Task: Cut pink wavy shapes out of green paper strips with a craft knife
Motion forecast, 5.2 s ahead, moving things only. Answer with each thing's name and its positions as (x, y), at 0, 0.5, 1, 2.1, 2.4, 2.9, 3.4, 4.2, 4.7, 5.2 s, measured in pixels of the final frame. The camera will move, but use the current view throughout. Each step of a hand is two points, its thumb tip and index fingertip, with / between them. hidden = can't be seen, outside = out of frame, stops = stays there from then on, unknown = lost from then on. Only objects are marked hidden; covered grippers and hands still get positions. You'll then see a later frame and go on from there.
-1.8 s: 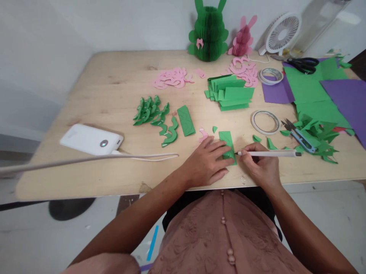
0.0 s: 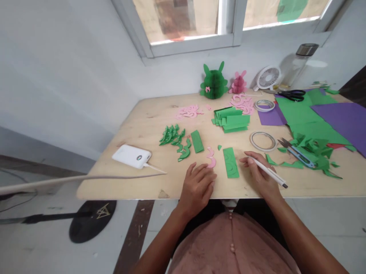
white pen: (266, 170) (259, 174) (261, 177) (254, 174) (254, 174) (253, 174) (253, 175) (246, 172) (246, 172) (231, 172)
folded green paper strip with traced outline: (230, 163) (230, 163) (230, 163) (230, 163) (230, 163) (230, 163) (230, 163) (229, 161) (222, 158) (190, 156)
left hand: (211, 182)/(217, 179) (205, 175)/(210, 170) (203, 173)/(208, 168) (204, 174)/(208, 168) (204, 176)/(208, 170) (205, 179)/(211, 174) (237, 181)/(234, 172) (231, 177)/(233, 172) (214, 171)/(213, 160) (187, 160)/(185, 152)
right hand: (248, 159)/(245, 154) (244, 162)/(241, 157) (247, 163)/(243, 158) (241, 166)/(237, 158) (241, 166)/(238, 157) (241, 167)/(238, 158) (242, 167)/(240, 158) (237, 163)/(236, 156) (231, 160)/(232, 152) (217, 162)/(217, 154)

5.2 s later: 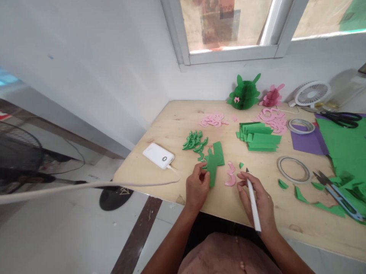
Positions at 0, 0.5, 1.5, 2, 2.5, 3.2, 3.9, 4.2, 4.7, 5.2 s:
white pen: (253, 202) (280, 219) (274, 216) (276, 217) (276, 218) (297, 200) (291, 202) (288, 199) (278, 199) (321, 220)
folded green paper strip with traced outline: (211, 170) (209, 164) (209, 150) stops
folded green paper strip: hidden hidden hidden hidden (263, 149) (262, 175) (254, 182) (253, 181) (251, 181) (232, 175)
left hand: (208, 173)/(207, 165) (207, 169)/(208, 162) (212, 157)/(213, 149) (242, 155)/(244, 151) (249, 145)/(251, 148) (253, 183)/(251, 188) (249, 192)/(245, 200) (245, 191)/(245, 191) (245, 192)/(243, 194) (231, 187)/(229, 189)
right hand: (240, 186)/(240, 176) (267, 200)/(266, 189) (265, 200)/(263, 190) (266, 199)/(264, 190) (267, 200)/(263, 191) (264, 173)/(263, 174) (258, 177)/(257, 181) (257, 176)/(255, 177) (257, 177)/(253, 177) (297, 194)/(292, 187)

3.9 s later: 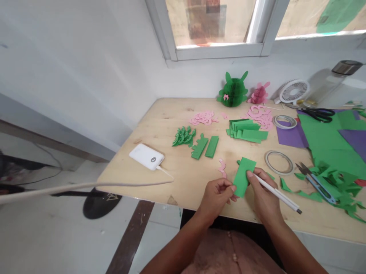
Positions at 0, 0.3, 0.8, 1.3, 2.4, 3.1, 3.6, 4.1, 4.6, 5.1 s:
white pen: (277, 193) (274, 191) (266, 191) (303, 207) (264, 208) (315, 224) (345, 265) (352, 271) (312, 248) (292, 222)
folded green paper strip: (244, 177) (243, 176) (240, 176) (223, 172) (241, 172) (280, 184) (294, 207) (300, 215) (272, 201) (260, 186)
pink wavy paper template: (222, 168) (222, 168) (222, 168) (222, 168) (222, 168) (222, 168) (222, 168) (222, 168) (223, 166) (209, 165)
left hand: (239, 187)/(236, 195) (236, 187)/(235, 186) (236, 187)/(234, 189) (222, 183)/(221, 185) (234, 191)/(238, 192) (237, 171)/(239, 167) (239, 163)/(243, 165) (270, 170)/(275, 169) (231, 200)/(230, 180) (213, 195)/(214, 180)
right hand: (247, 172)/(246, 176) (247, 171)/(245, 172) (247, 172)/(243, 172) (282, 185)/(278, 179) (245, 189)/(243, 180) (284, 188)/(285, 187) (298, 211)/(302, 210) (305, 221)/(307, 219) (275, 205)/(279, 203) (265, 190)/(266, 189)

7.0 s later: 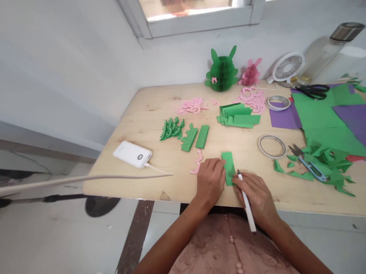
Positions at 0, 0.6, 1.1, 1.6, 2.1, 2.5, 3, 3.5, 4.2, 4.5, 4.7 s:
white pen: (246, 202) (248, 200) (252, 173) (244, 189) (239, 188) (239, 187) (239, 189) (239, 189) (243, 201) (243, 198) (241, 197)
pink wavy paper template: (198, 162) (198, 162) (198, 162) (198, 162) (198, 162) (198, 162) (196, 168) (202, 172) (225, 167) stops
left hand: (223, 169)/(227, 163) (229, 183)/(231, 169) (229, 183)/(230, 169) (230, 183)/(230, 170) (195, 176)/(200, 170) (194, 174)/(196, 173) (196, 180)/(196, 182) (197, 182)/(199, 184) (222, 180)/(223, 180) (222, 179)/(226, 181) (223, 178)/(228, 180)
right hand: (239, 187)/(231, 182) (239, 186)/(231, 179) (245, 165)/(244, 155) (235, 180)/(229, 171) (233, 179)/(229, 171) (232, 179)/(228, 171) (232, 179)/(228, 172) (232, 180)/(230, 171) (234, 189)/(231, 179) (236, 188)/(232, 177) (235, 187)/(230, 175)

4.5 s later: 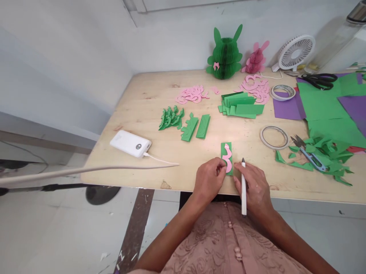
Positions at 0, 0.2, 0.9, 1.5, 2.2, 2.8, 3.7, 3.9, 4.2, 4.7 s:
left hand: (223, 168)/(227, 170) (223, 168)/(229, 170) (221, 161)/(224, 158) (225, 165)/(228, 158) (223, 166)/(228, 159) (224, 168)/(228, 159) (221, 167)/(225, 150) (220, 167)/(224, 150) (221, 167)/(225, 153) (221, 168)/(225, 154)
right hand: (236, 177)/(233, 166) (235, 176)/(231, 164) (232, 175)/(227, 166) (232, 176)/(226, 167) (232, 176)/(226, 165) (232, 176)/(228, 166) (231, 177)/(225, 167) stops

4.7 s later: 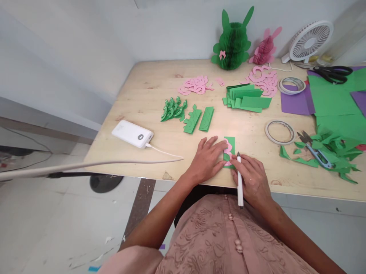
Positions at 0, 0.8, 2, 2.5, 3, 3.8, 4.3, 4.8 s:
right hand: (235, 171)/(227, 158) (234, 170)/(228, 160) (234, 171)/(227, 164) stops

